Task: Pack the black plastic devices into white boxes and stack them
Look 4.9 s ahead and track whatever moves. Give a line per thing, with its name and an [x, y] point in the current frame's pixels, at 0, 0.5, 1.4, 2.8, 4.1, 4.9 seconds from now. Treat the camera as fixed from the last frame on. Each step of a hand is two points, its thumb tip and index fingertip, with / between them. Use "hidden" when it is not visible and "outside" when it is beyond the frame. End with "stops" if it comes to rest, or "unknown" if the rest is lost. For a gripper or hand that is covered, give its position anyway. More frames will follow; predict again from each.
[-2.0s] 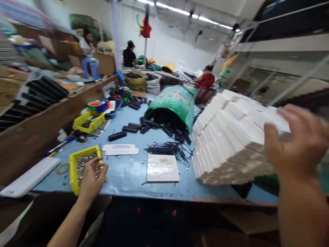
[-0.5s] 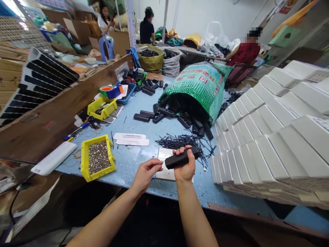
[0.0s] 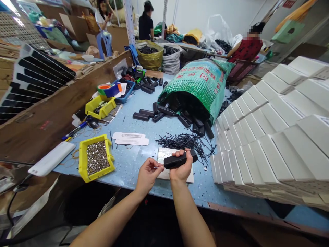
black plastic device: [179, 160] [172, 161] [172, 174] [183, 164] stops
white cardboard box: [131, 139] [131, 139] [131, 139] [131, 139] [143, 183] [148, 188]
left hand: [164, 166]/[156, 166] [162, 171]/[162, 174] [98, 159]/[102, 157] [169, 171]/[163, 169] [151, 176]/[157, 176] [162, 188]/[154, 154]
right hand: [188, 152]/[186, 152] [184, 149]/[181, 152] [177, 160]/[178, 161] [190, 154]/[189, 154] [154, 176]/[153, 166] [160, 176]/[153, 169]

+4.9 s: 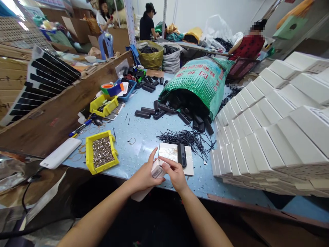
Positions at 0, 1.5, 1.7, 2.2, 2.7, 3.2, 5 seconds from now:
black plastic device: [182, 155] [127, 163] [129, 158] [131, 157] [133, 157] hidden hidden
white cardboard box: [150, 178] [133, 168] [134, 163] [135, 160] [136, 159] [151, 158] hidden
thin black cord: [126, 117] [132, 128] [145, 132] [140, 135] [141, 132] hidden hidden
left hand: [163, 178]/[156, 147] [134, 169]/[127, 157] [135, 166]/[130, 154] [138, 164]/[132, 153] [139, 163]/[133, 152] [152, 164]/[150, 147] outside
right hand: [161, 165]/[155, 159] [134, 126]/[133, 128] [150, 131]/[150, 132] [142, 132]/[141, 132] [146, 132]/[144, 133] [155, 153]/[155, 152] unknown

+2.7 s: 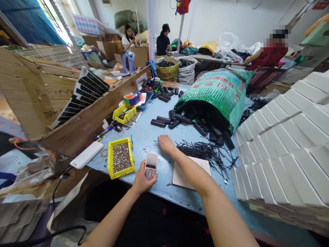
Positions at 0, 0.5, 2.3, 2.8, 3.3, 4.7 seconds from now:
white cardboard box: [151, 168] [166, 169] hidden hidden hidden hidden
left hand: [155, 173]/[149, 161] [168, 176]/[166, 157] unknown
right hand: [161, 141]/[160, 141] [172, 165]/[173, 163] unknown

